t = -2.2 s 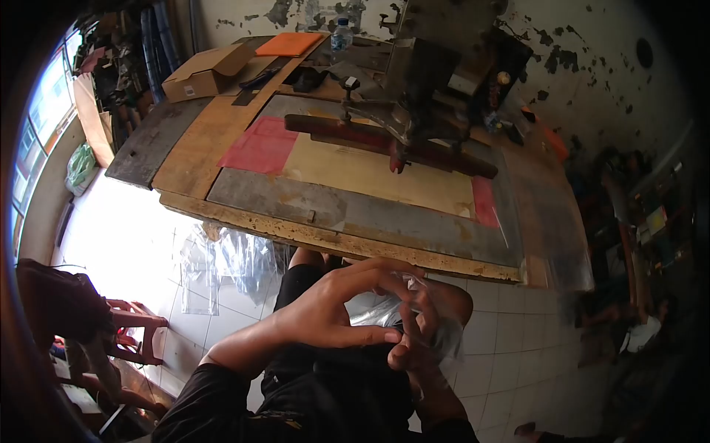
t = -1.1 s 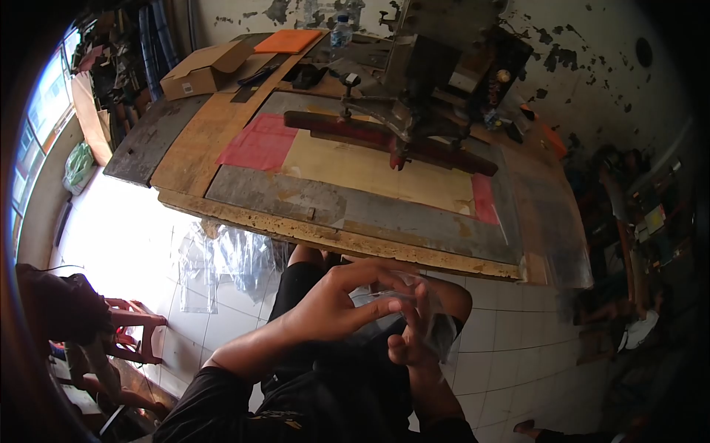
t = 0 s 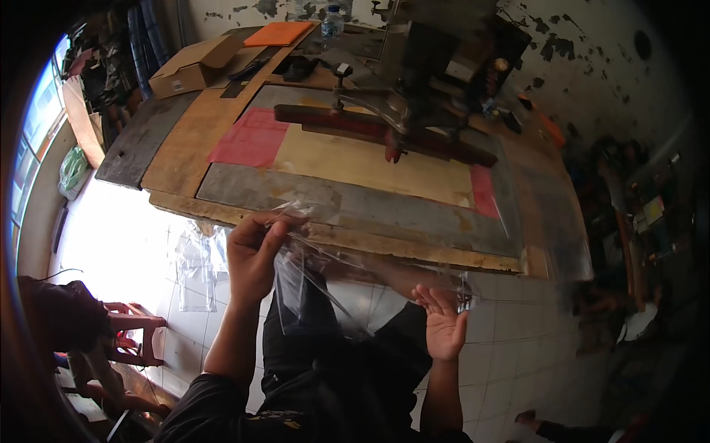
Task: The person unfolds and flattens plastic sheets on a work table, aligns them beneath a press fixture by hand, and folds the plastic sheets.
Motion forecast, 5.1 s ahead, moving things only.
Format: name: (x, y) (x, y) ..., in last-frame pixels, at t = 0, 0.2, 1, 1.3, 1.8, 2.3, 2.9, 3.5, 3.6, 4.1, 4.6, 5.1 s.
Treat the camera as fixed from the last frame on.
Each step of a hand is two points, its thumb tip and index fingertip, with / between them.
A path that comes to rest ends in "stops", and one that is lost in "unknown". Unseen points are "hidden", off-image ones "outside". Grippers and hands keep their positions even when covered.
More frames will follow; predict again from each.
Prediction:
clear plastic sheet: (355, 279) (364, 287) (505, 326) (456, 355) (399, 372) (377, 317) (368, 334) (382, 334) (401, 330) (403, 328) (378, 344) (378, 336)
left hand: (281, 226)/(287, 220) (285, 263)/(285, 252) (408, 340)/(424, 270) (413, 310)/(413, 222) (414, 337)/(402, 305) (341, 258)/(344, 285) (337, 293)/(353, 319) (383, 308)/(389, 318) (391, 318)/(398, 326) (395, 357)/(411, 346) (390, 335)/(404, 319) (392, 327)/(394, 316)
right hand: (470, 317)/(430, 287) (470, 324)/(458, 287) (575, 222)/(561, 231) (519, 285)/(493, 302) (435, 333)/(418, 305) (410, 368)/(426, 308) (443, 319)/(447, 322) (451, 363)/(452, 288) (418, 363)/(433, 287) (402, 360)/(413, 327) (405, 325)/(411, 304) (399, 319)/(406, 302)

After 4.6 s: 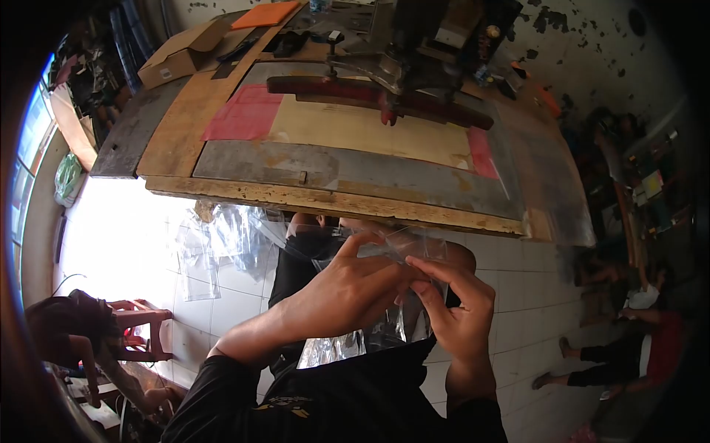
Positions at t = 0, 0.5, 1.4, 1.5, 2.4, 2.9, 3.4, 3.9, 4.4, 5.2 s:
clear plastic sheet: (386, 305) (385, 298) (379, 276) (376, 274) (388, 276) (379, 274) (405, 258) (363, 260) (377, 239) (383, 181)
left hand: (398, 296)/(412, 277) (399, 289)/(401, 275) (312, 253)/(299, 245) (314, 250)/(300, 242) (323, 210)/(317, 175) (432, 227)/(447, 207) (399, 275)/(405, 232) (365, 307)/(373, 281) (383, 271)/(403, 251) (370, 136)/(373, 145)
right hand: (413, 283)/(418, 259) (406, 279)/(412, 260) (456, 245)/(455, 239) (471, 252)/(466, 243) (502, 236)/(499, 233) (422, 248)/(433, 204) (442, 269)/(441, 265) (375, 273)/(370, 268) (443, 198)/(442, 193) (415, 141)/(411, 142)

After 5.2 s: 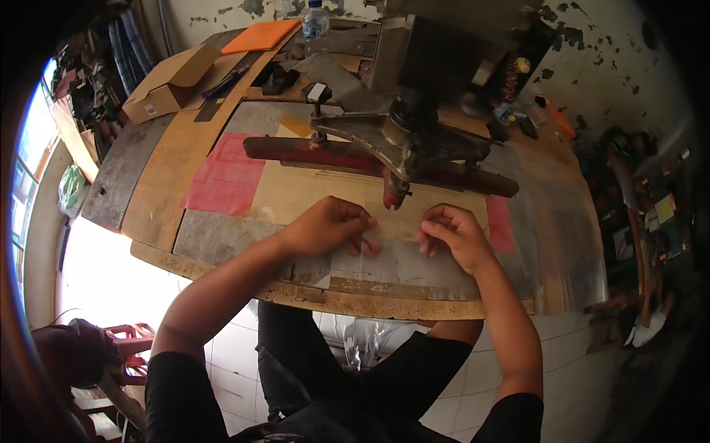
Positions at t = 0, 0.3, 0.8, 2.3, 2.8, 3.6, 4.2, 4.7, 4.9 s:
clear plastic sheet: (383, 277) (381, 269) (381, 273) (384, 271) (385, 271) (376, 262) (375, 262) (377, 266) (381, 265)
left hand: (369, 223)/(373, 230) (369, 224)/(381, 222) (363, 226)/(375, 227) (374, 240)/(377, 234) (376, 240)/(377, 235) (368, 218)/(367, 210) (362, 231)/(378, 213) (361, 242)/(377, 220) (374, 251)/(382, 222)
right hand: (424, 226)/(419, 225) (425, 231)/(424, 231) (428, 239)/(421, 237) (420, 248)/(420, 237) (418, 248)/(416, 236) (410, 220)/(410, 215) (411, 235)/(399, 217) (408, 249)/(397, 217) (393, 261)/(401, 220)

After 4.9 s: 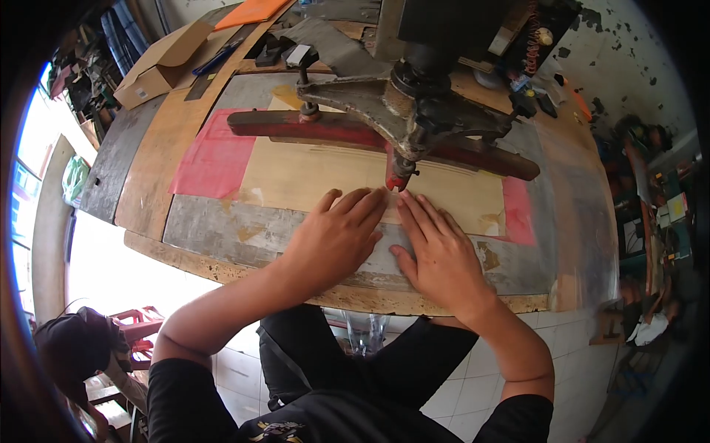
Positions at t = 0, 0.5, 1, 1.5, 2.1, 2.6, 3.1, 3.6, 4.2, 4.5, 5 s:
clear plastic sheet: (382, 255) (377, 272) (380, 284) (376, 288) (372, 262) (381, 250) stops
left hand: (374, 238)/(384, 205) (377, 252)/(374, 204) (370, 255)/(368, 209) (374, 262)/(369, 222) (372, 205)/(370, 171) (373, 204)/(368, 170) (372, 205)/(371, 169) (375, 204)/(371, 171) (375, 204)/(371, 171) (374, 205)/(373, 168) (373, 207)/(372, 175)
right hand: (396, 250)/(406, 204) (402, 253)/(412, 211) (417, 251)/(418, 218) (408, 263)/(412, 226) (402, 212)/(411, 174) (401, 212)/(410, 180) (399, 216)/(412, 178) (399, 215)/(411, 177) (398, 215)/(411, 176) (398, 216)/(411, 178) (399, 213)/(411, 185)

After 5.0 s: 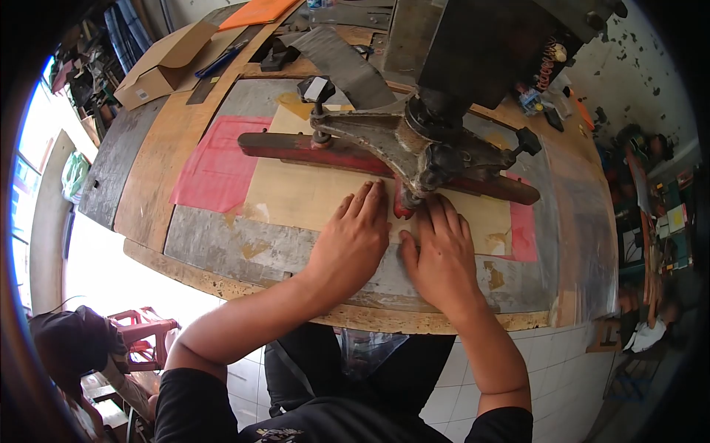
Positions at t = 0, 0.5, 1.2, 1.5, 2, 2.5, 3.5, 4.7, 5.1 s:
clear plastic sheet: (390, 266) (389, 267) (389, 269) (389, 269) (389, 272) (388, 273) (387, 275) (381, 299) (379, 304)
left hand: (382, 228)/(382, 195) (382, 227)/(381, 195) (382, 227)/(381, 195) (383, 227)/(381, 198) (385, 226)/(376, 193) (385, 227)/(375, 190) (385, 231)/(379, 196) (350, 323)/(358, 297) (346, 326)/(356, 308)

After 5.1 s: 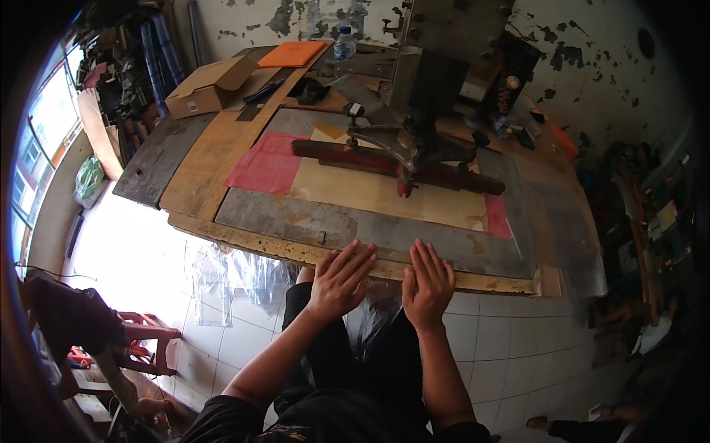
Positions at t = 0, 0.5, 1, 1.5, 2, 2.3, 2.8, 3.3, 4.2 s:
clear plastic sheet: (389, 253) (389, 252) (390, 252) (389, 252) (390, 253) (389, 257) (389, 282) (397, 337) (437, 325)
left hand: (364, 277)/(373, 256) (363, 277)/(373, 256) (364, 277)/(374, 256) (363, 277)/(374, 256) (364, 277)/(374, 257) (363, 278)/(373, 257) (365, 281)/(373, 259) (389, 317)/(407, 287) (418, 325)/(430, 274)
right hand: (411, 269)/(414, 248) (410, 269)/(414, 248) (411, 268)/(414, 247) (410, 268)/(414, 247) (409, 269)/(414, 248) (398, 284)/(412, 259) (375, 322)/(387, 311) (412, 377)/(420, 367) (466, 375)/(473, 342)

